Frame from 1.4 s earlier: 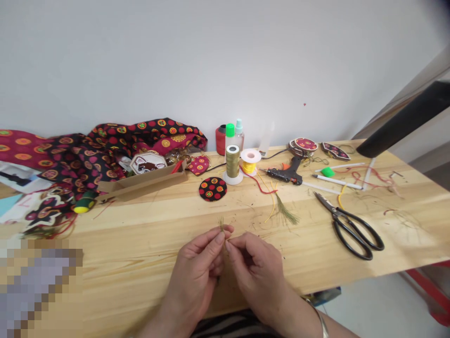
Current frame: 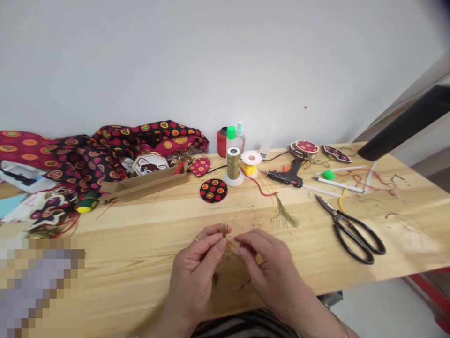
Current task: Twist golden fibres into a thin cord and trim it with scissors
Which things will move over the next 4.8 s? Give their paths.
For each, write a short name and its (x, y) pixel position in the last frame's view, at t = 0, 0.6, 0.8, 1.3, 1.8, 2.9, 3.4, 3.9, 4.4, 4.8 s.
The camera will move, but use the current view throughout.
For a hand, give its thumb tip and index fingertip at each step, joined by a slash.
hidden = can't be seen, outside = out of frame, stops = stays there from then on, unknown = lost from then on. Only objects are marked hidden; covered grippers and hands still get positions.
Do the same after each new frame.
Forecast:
small bundle of golden fibres: (224, 235) (229, 237) (230, 238) (230, 236) (229, 237) (233, 248) (236, 245) (227, 240) (210, 232) (209, 240)
left hand: (227, 242)/(230, 238) (229, 243)/(235, 255) (230, 242)/(234, 259) (229, 240)/(233, 253) (229, 241)/(232, 256) (236, 249)/(232, 275) (238, 248)/(241, 255) (235, 250)/(242, 250) (220, 237)/(220, 238) (216, 235)/(212, 234)
right hand: (238, 248)/(231, 248) (232, 241)/(232, 241) (231, 238)/(234, 243) (234, 235)/(235, 241) (237, 233)/(234, 239) (237, 248)/(237, 246) (237, 236)/(242, 240) (232, 235)/(230, 237) (222, 239)/(208, 247) (228, 241)/(224, 250)

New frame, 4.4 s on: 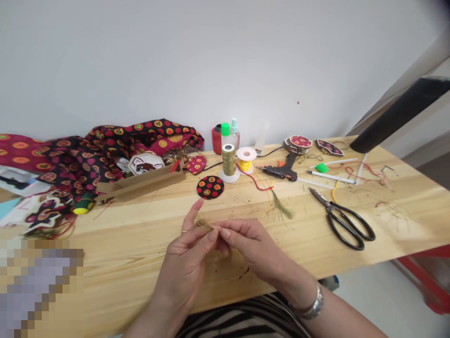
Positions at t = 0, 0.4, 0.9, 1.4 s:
small bundle of golden fibres: (207, 226) (206, 234) (207, 226) (228, 230)
left hand: (217, 231)/(217, 231) (213, 228)/(208, 228) (200, 223)/(198, 224) (179, 216)/(182, 201)
right hand: (218, 231)/(205, 240) (224, 234)/(221, 242) (242, 224)/(239, 231) (242, 228)/(240, 237)

